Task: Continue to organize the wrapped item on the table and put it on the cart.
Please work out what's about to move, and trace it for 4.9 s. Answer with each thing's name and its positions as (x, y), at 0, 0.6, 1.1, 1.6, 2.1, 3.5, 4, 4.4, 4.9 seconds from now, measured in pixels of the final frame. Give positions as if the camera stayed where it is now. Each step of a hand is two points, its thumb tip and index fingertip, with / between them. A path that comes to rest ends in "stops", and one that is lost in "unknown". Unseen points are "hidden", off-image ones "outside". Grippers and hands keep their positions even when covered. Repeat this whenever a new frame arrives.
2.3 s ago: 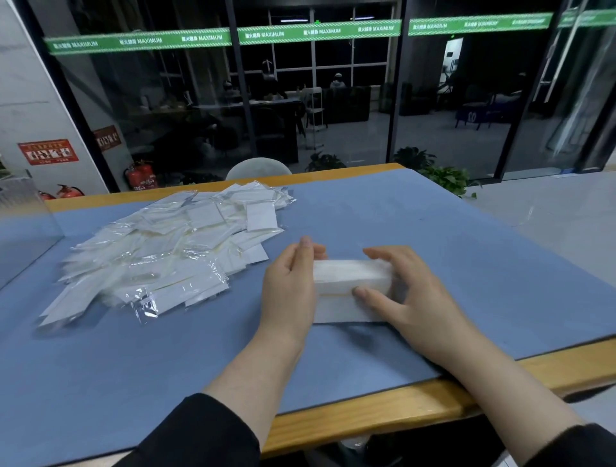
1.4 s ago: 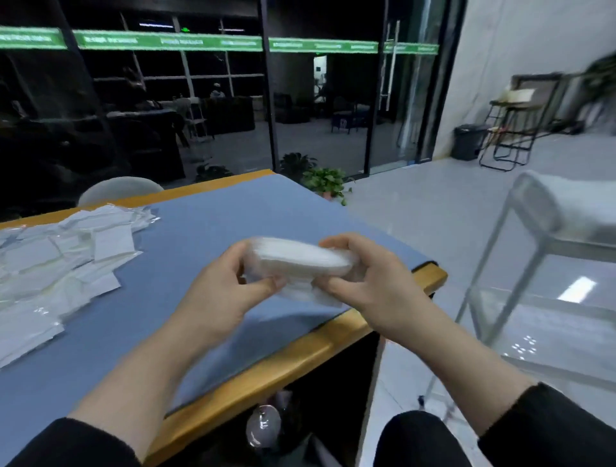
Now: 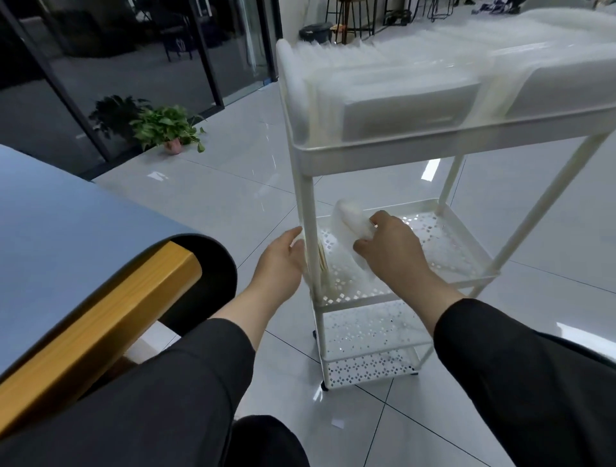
stack of wrapped white packets: (354, 225) (335, 256) (335, 254) (333, 255) (335, 254) hidden hidden hidden hidden
left hand: (300, 238)/(307, 229) (325, 229)/(326, 219) (325, 232)/(311, 218) (321, 244)/(314, 217) (305, 237)/(302, 217) unknown
right hand: (362, 240)/(371, 227) (349, 246)/(346, 266) (346, 249)/(346, 245) (346, 245)/(348, 244) (354, 254)/(353, 243) unknown

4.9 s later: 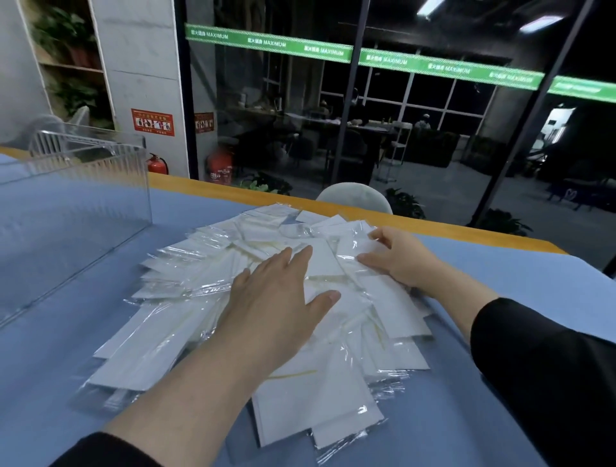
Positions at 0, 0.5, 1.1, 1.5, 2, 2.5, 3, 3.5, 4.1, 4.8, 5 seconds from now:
stack of wrapped white packets: (380, 274) (469, 296) (530, 375) (520, 378) (528, 359) (519, 362) (519, 362) (514, 347) (517, 362) (529, 381) (522, 379)
left hand: (335, 284)/(310, 236) (357, 260)/(328, 208) (530, 310)/(505, 290) (507, 329)/(505, 296) (464, 272)/(477, 266) (489, 285)/(491, 324) (479, 288)/(449, 330) (433, 287)/(459, 288) (453, 308)/(476, 305) (499, 300)/(471, 345) (470, 310)/(486, 320)
right hand: (356, 255)/(367, 236) (486, 276)/(500, 248) (529, 375)/(562, 292) (541, 374)/(535, 301) (528, 373)/(516, 344) (525, 384)/(554, 365) (536, 371)/(545, 343) (550, 359)/(550, 360) (539, 371)/(565, 312) (568, 375)/(536, 343) (590, 333)/(563, 349)

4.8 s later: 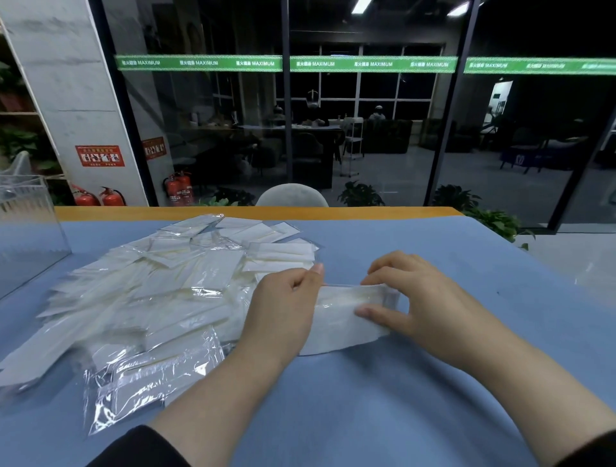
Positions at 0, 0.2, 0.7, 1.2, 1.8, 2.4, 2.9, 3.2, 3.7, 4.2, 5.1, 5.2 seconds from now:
stack of wrapped white packets: (346, 317) (345, 317) (346, 320) (356, 300) (183, 236) (193, 242) (183, 237) (300, 267) (321, 305) (337, 309) (328, 310) (328, 308)
small handful of wrapped white packets: hidden hidden hidden (283, 260) (283, 260) (274, 266) (330, 251) (365, 289) (379, 277) (380, 286) hidden hidden
left hand: (319, 260)/(310, 300) (309, 273)/(319, 278) (328, 262)/(333, 275) (350, 311)/(345, 296) (160, 252)/(162, 248) (171, 256)/(173, 250) (174, 254)/(165, 238) (286, 281)/(291, 263) (317, 305)/(316, 283) (331, 314)/(318, 270) (295, 264)/(298, 292) (298, 249)/(302, 281)
right hand: (360, 305)/(356, 288) (382, 272)/(372, 288) (347, 321)/(342, 270) (373, 307)/(366, 302) (271, 285)/(269, 236) (289, 263)/(275, 253) (347, 261)/(340, 258) (379, 298)/(377, 298) (395, 287)/(394, 288) (398, 289)/(373, 299) (333, 316)/(335, 266) (337, 313)/(340, 255)

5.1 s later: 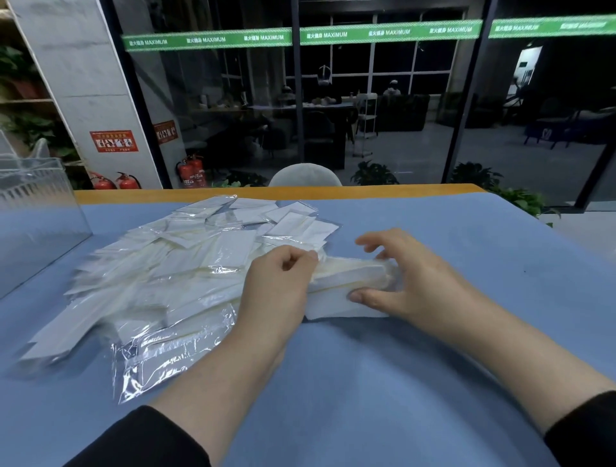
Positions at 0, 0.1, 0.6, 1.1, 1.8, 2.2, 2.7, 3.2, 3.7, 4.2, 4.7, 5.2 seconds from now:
stack of wrapped white packets: (346, 287) (347, 285) (348, 292) (352, 291) (351, 288) (345, 282) (95, 221) (90, 222) (63, 206) (328, 272) (446, 363) (459, 359)
small handful of wrapped white packets: hidden hidden hidden hidden hidden hidden (168, 266) (152, 279) (158, 271) (412, 306) hidden hidden
left hand: (311, 241)/(316, 269) (315, 225)/(319, 259) (314, 244)/(324, 256) (316, 252)/(333, 264) (351, 302)/(338, 255) (315, 293)/(323, 271) (75, 252)/(67, 244) (72, 250)/(60, 239) (58, 240)/(15, 208) (304, 295)/(305, 255) (471, 402)/(438, 324) (453, 384)/(442, 321)
right hand: (352, 293)/(353, 243) (355, 290)/(359, 231) (349, 302)/(344, 250) (360, 299)/(347, 270) (379, 290)/(363, 276) (370, 287)/(350, 272) (204, 287)/(204, 231) (179, 284)/(159, 249) (191, 235)/(167, 238) (432, 296)/(416, 291) (470, 371)/(457, 307) (468, 391)/(491, 279)

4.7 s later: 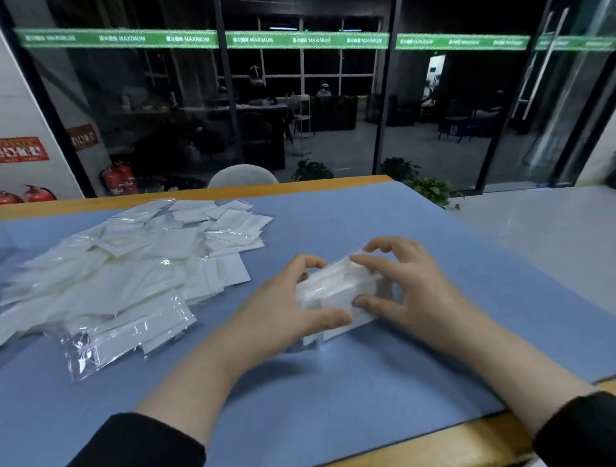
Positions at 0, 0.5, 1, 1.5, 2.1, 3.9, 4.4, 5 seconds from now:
stack of wrapped white packets: (342, 296) (352, 293) (350, 299) (352, 293) outside outside outside outside
left hand: (352, 313)/(335, 270) (348, 309)/(337, 268) (325, 247)/(330, 256) (340, 303)/(344, 261) (579, 354)/outside outside outside outside
right hand: (357, 299)/(350, 260) (358, 313)/(369, 237) (355, 311)/(354, 262) (374, 303)/(365, 277) outside outside outside outside

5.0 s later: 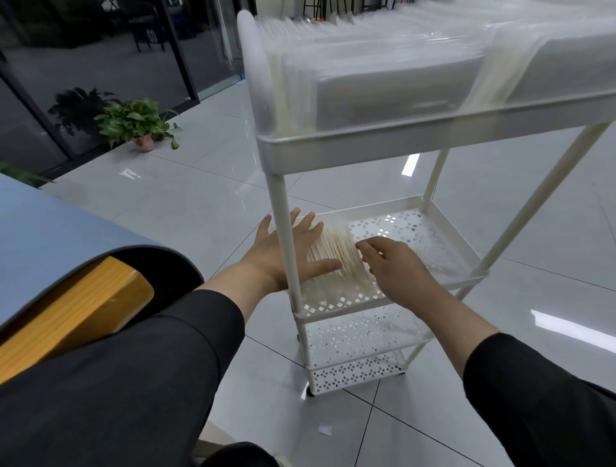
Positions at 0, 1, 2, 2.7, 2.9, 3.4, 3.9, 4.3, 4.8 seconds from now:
left hand: (339, 258)/(321, 220) (283, 239)/(290, 215) unknown
right hand: (364, 241)/(357, 256) (365, 215)/(361, 205) unknown

